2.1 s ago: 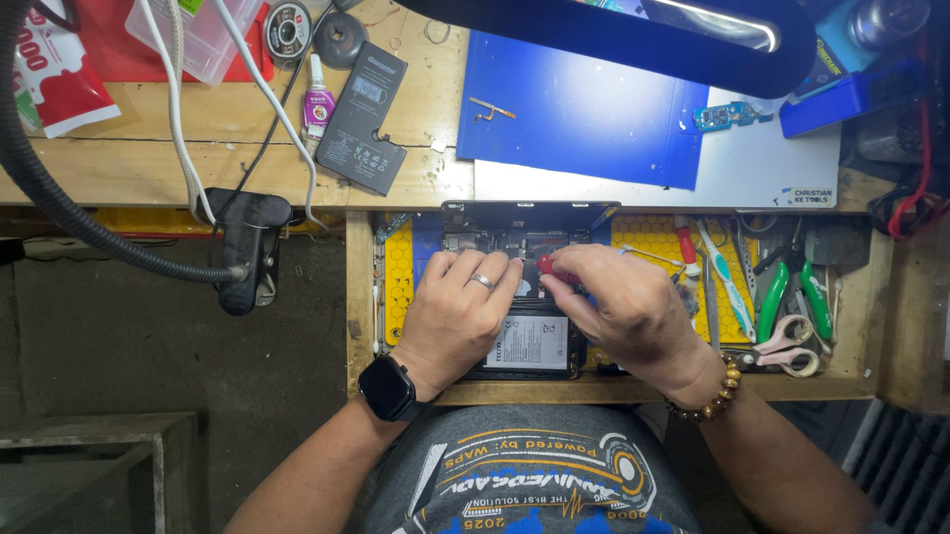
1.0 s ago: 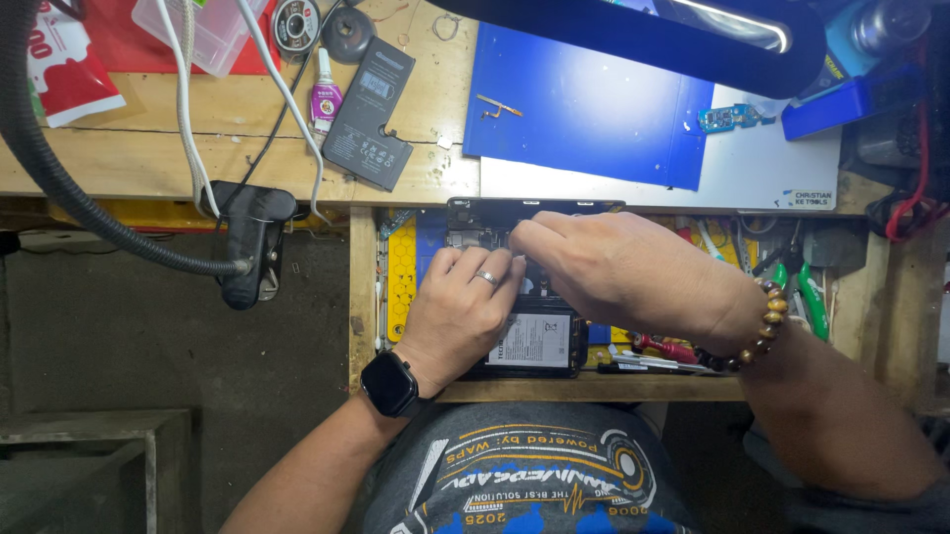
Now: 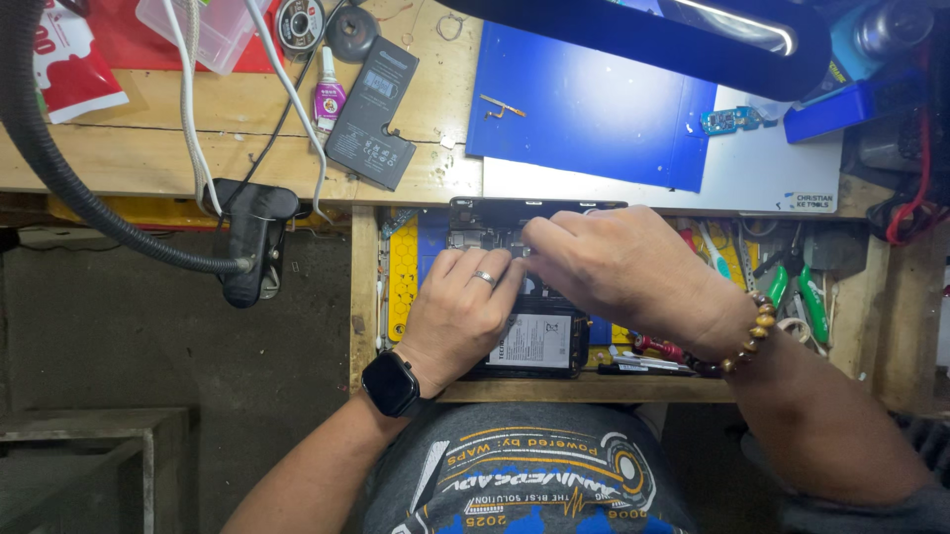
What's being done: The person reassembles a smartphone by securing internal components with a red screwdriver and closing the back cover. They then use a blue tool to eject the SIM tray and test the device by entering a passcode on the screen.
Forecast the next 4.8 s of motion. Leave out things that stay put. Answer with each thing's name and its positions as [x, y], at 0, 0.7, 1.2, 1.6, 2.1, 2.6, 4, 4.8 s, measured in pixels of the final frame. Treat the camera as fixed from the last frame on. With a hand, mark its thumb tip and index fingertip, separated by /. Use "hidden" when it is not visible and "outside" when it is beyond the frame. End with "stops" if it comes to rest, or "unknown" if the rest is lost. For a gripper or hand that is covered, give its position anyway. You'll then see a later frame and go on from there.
left hand: [510, 284]/[515, 267] [508, 288]/[516, 263] [508, 296]/[513, 277] [502, 314]/[511, 278] [503, 311]/[508, 277] [466, 300]/[466, 279] [434, 249]/[427, 206] [454, 249]/[441, 218]
right hand: [534, 270]/[554, 253] [538, 271]/[542, 246] [538, 271]/[545, 248] [542, 268]/[548, 255] [535, 267]/[549, 256] [675, 265]/[686, 241] [628, 244]/[632, 218] [622, 237]/[619, 220]

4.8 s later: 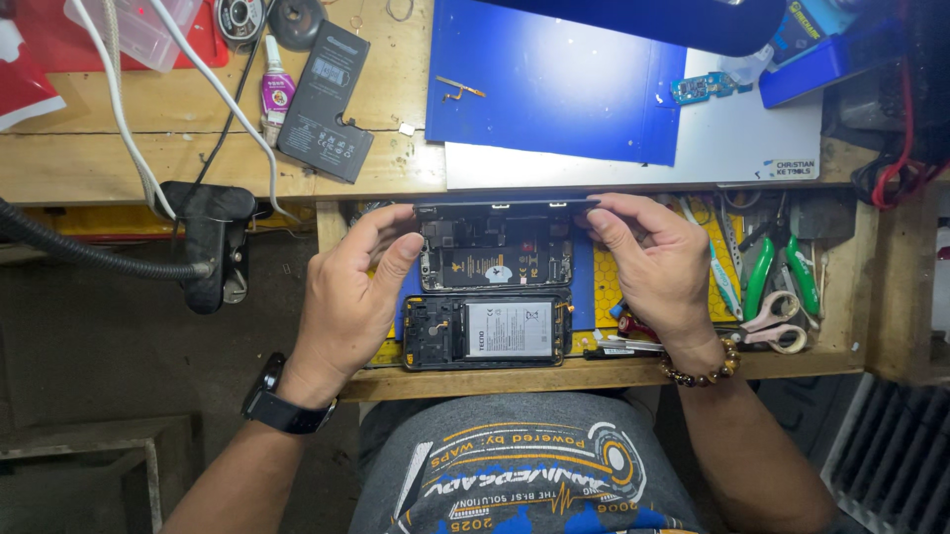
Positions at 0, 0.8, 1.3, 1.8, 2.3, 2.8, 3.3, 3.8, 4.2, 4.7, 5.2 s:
left hand: [417, 242]/[406, 210] [436, 277]/[412, 215] [444, 301]/[407, 221] [439, 300]/[415, 228] [438, 302]/[414, 231] [433, 299]/[417, 234] [432, 297]/[423, 260] [430, 291]/[418, 249] stops
right hand: [596, 218]/[593, 201] [594, 246]/[589, 217] [593, 277]/[590, 251] [581, 287]/[583, 257] [572, 289]/[574, 254] [553, 293]/[556, 224] [553, 293]/[548, 225] [547, 291]/[548, 222] [512, 290]/[503, 219] [491, 292]/[463, 215] [490, 293]/[458, 208]

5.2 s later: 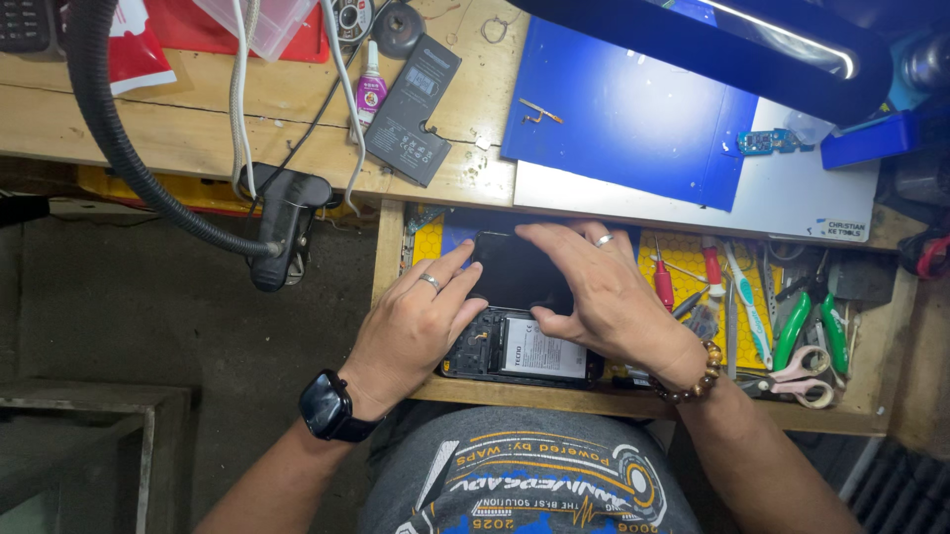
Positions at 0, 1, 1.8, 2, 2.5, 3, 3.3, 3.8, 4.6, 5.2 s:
black smartphone with silver edges: [537, 273] [536, 273] [530, 272] [534, 275] [551, 278] [559, 284] [555, 287] [507, 294] [522, 311] [530, 315]
left hand: [482, 308]/[475, 266] [479, 308]/[472, 268] [478, 313]/[467, 233] [482, 315]/[473, 237] [489, 307]/[467, 235] [503, 298]/[492, 242] [529, 329]/[503, 225] [435, 296]/[477, 197] [427, 277]/[516, 207] [443, 267]/[535, 213]
right hand: [537, 315]/[522, 229] [539, 315]/[524, 226] [536, 316]/[521, 227] [541, 318]/[529, 229] [612, 335]/[627, 250] [611, 329]/[627, 252] [603, 346]/[608, 270] [536, 388]/[552, 302] [522, 403]/[531, 312] [522, 404]/[539, 311]

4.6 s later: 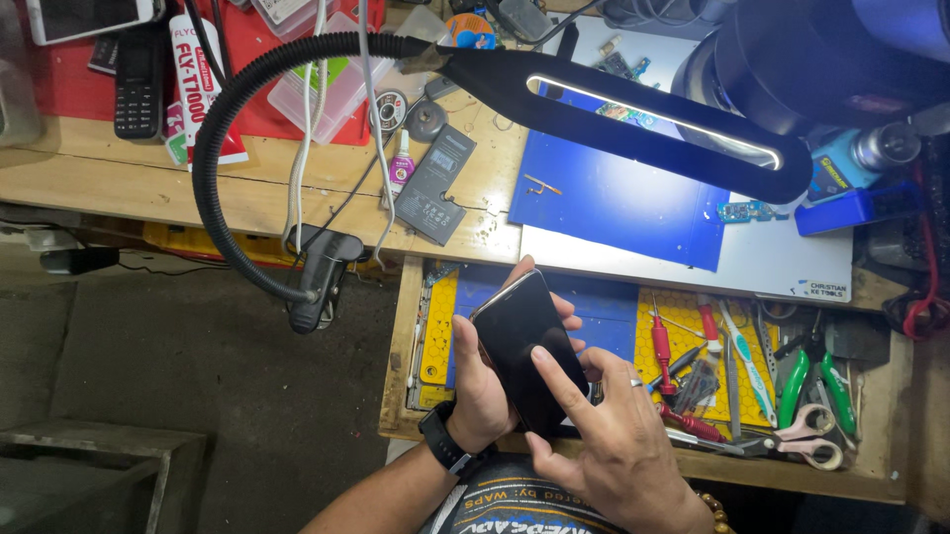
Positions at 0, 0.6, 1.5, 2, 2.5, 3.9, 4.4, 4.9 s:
black smartphone with silver edges: [531, 353] [539, 357] [548, 356] [541, 345] [541, 342] [572, 338] [592, 334] [594, 346]
left hand: [449, 320]/[526, 262] [462, 313]/[543, 267] [478, 307]/[536, 267] [505, 325]/[528, 291] [511, 338]/[528, 280] [549, 344]/[556, 323] [538, 334]/[552, 316] [584, 363]/[596, 333]
right hand: [532, 442]/[539, 353] [533, 443]/[547, 353] [544, 431]/[547, 338] [557, 393]/[552, 331] [567, 390]/[556, 334] [601, 344]/[607, 329] [619, 348]/[618, 329] [620, 358]/[620, 336]

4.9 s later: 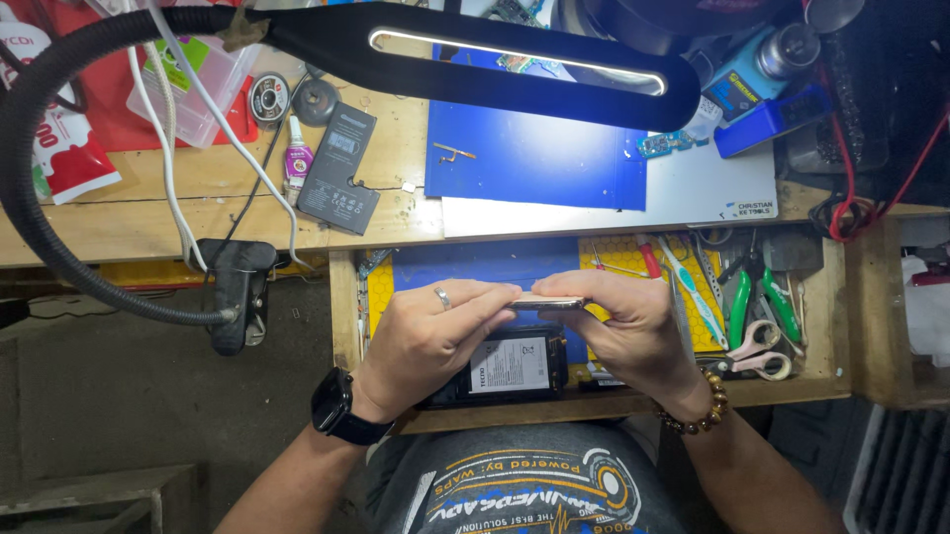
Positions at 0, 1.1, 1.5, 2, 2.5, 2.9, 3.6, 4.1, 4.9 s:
black smartphone with silver edges: [520, 303] [491, 297] [481, 298] [470, 303] [461, 306] [482, 302] [489, 293] [481, 290] [553, 295]
left hand: [510, 321]/[514, 289] [444, 304]/[447, 281] [449, 306]/[453, 289] [460, 311]/[459, 293] [454, 310]/[459, 296] [440, 299]/[446, 282] [428, 293]/[445, 274] [452, 304]/[462, 282] [536, 300]/[506, 247]
right hand: [550, 309]/[546, 288] [517, 304]/[513, 288] [508, 303]/[496, 289] [496, 320]/[490, 293] [485, 313]/[477, 295] [512, 309]/[509, 292] [533, 307]/[527, 287] [526, 300]/[519, 281] [567, 315]/[579, 295]

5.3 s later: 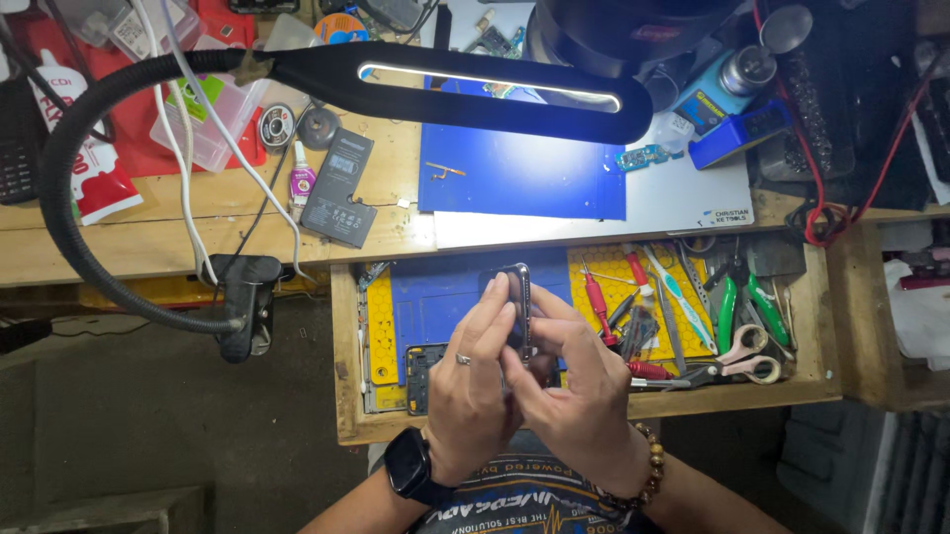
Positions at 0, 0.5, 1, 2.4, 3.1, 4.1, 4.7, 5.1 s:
black smartphone with silver edges: [518, 311] [475, 306] [482, 304] [477, 335] [487, 355] stops
small clear plastic case: [671, 133] [671, 133] [660, 138] [530, 296] [537, 293] [536, 287] stops
left hand: [538, 348]/[507, 301] [476, 318]/[479, 293] [475, 328]/[489, 304] [479, 416]/[500, 379] [509, 324]/[535, 295] [523, 274]/[515, 258] [531, 275]/[514, 274] [509, 273]/[498, 262]
right hand: [503, 348]/[536, 316] [637, 156]/[654, 127] [649, 152]/[663, 111] [532, 321]/[538, 294] [547, 318]/[544, 272] [550, 319]/[547, 281] [622, 298]/[625, 279] [675, 316]/[682, 307]

